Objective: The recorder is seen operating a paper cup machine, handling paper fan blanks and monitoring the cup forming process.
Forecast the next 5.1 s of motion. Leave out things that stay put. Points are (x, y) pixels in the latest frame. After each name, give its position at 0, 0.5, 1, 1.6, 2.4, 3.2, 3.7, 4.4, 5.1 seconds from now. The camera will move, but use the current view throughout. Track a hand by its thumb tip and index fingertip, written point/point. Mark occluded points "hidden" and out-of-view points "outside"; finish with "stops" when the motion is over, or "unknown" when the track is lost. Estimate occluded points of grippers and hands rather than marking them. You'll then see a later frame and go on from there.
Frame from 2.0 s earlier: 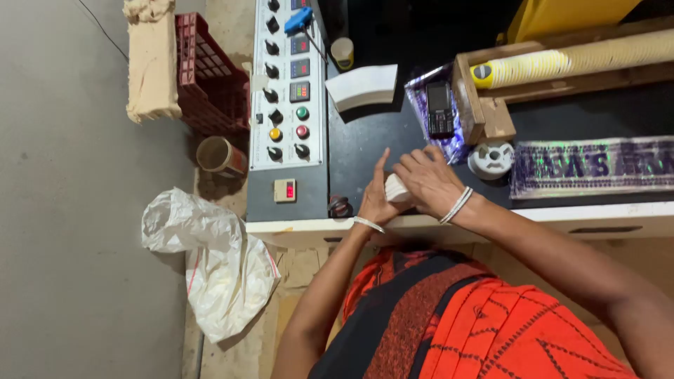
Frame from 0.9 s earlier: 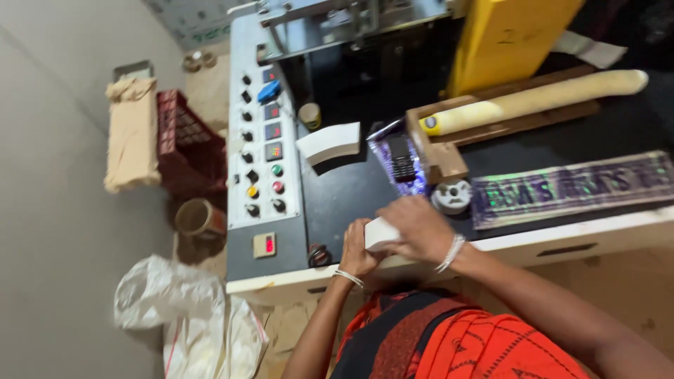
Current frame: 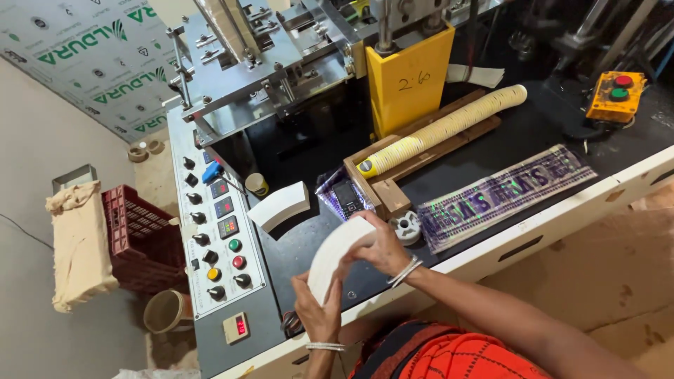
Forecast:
stack of white paper fan blanks: (335, 253) (307, 234) (327, 256) (333, 200) (348, 279) (307, 203) (314, 212) (327, 236) (326, 233)
left hand: (336, 277)/(313, 275) (312, 252)/(288, 259) (316, 287)/(295, 266) (384, 271)/(346, 235) (344, 301)/(331, 277) (284, 207)/(277, 208) (308, 229)/(331, 235) (323, 239)/(337, 237) (317, 234)/(334, 235)
right hand: (348, 254)/(352, 220) (325, 274)/(329, 216) (357, 274)/(328, 198) (352, 204)/(367, 179) (361, 292)/(345, 261) (317, 197)/(327, 186) (303, 195)/(316, 196) (323, 235)/(316, 218) (326, 235)/(321, 207)

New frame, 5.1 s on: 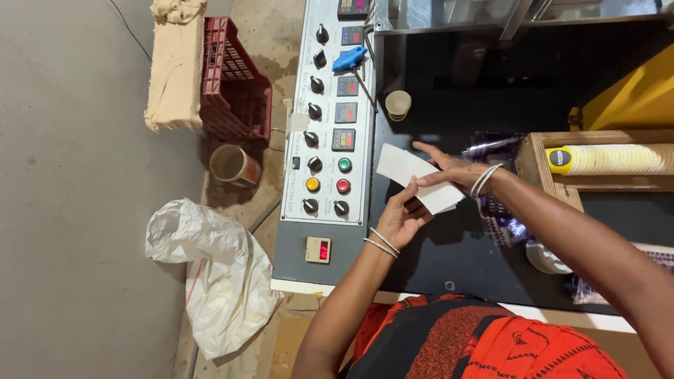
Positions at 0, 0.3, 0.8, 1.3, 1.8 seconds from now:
stack of white paper fan blanks: (418, 178) (422, 193) (422, 212) (426, 229) (430, 231)
left hand: (410, 178)/(425, 182) (375, 207)/(352, 183) (402, 251)/(409, 184) (411, 263)/(393, 187) (422, 265)/(421, 192)
right hand: (422, 185)/(420, 144) (438, 227)/(423, 158) (440, 251)/(423, 191) (442, 273)/(431, 202) (436, 267)/(440, 198)

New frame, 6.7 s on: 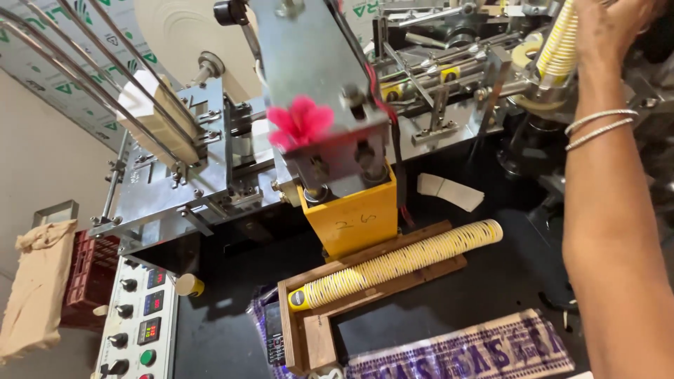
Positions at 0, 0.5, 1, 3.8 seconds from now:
shorter stack of yellow paper cups: (561, 40) hidden hidden (392, 299)

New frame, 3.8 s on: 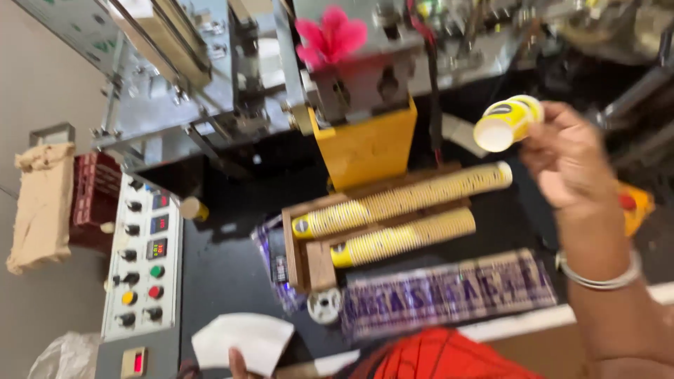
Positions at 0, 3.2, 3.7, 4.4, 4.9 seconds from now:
stack of white paper fan blanks: (242, 342) (54, 312) (52, 285) (50, 253) (29, 222)
left hand: (230, 352)/(240, 326) (31, 315)/(67, 298) unknown
right hand: (544, 127)/(540, 115) (115, 232)/(114, 232) (144, 224)/(144, 222) (121, 203)/(118, 192) (8, 184)/(28, 186)

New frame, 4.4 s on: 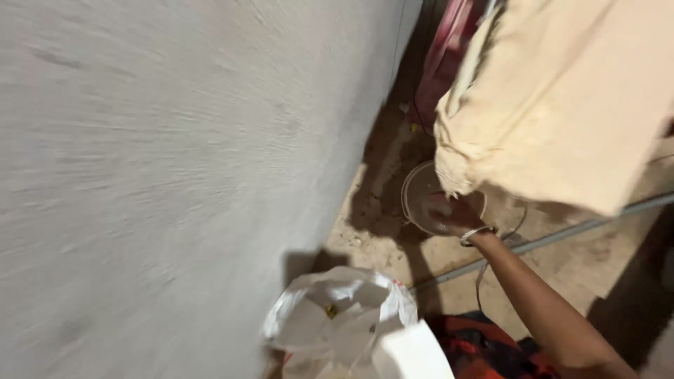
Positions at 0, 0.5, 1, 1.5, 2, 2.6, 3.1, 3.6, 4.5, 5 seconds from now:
stack of white paper fan blanks: (413, 356) (438, 351) (404, 270) (409, 317) outside (461, 251) (542, 182) outside hidden hidden
left hand: (390, 302)/(407, 283) (414, 319)/(441, 304) (399, 243)/(435, 251) (333, 266)/(422, 264) outside (360, 309)/(383, 312) (473, 269)/(487, 268) outside unknown
right hand: (439, 216)/(435, 191) (427, 253)/(414, 226) (381, 364)/(356, 330) (484, 345)/(445, 342) unknown

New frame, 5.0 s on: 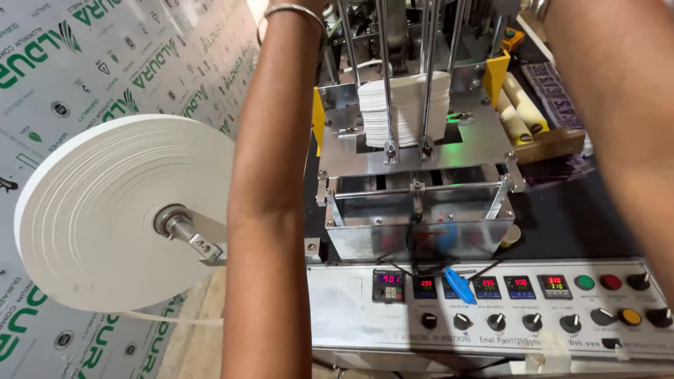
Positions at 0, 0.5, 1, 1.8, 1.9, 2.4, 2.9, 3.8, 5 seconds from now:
stack of white paper fan blanks: (416, 80) (385, 20) (419, 46) stops

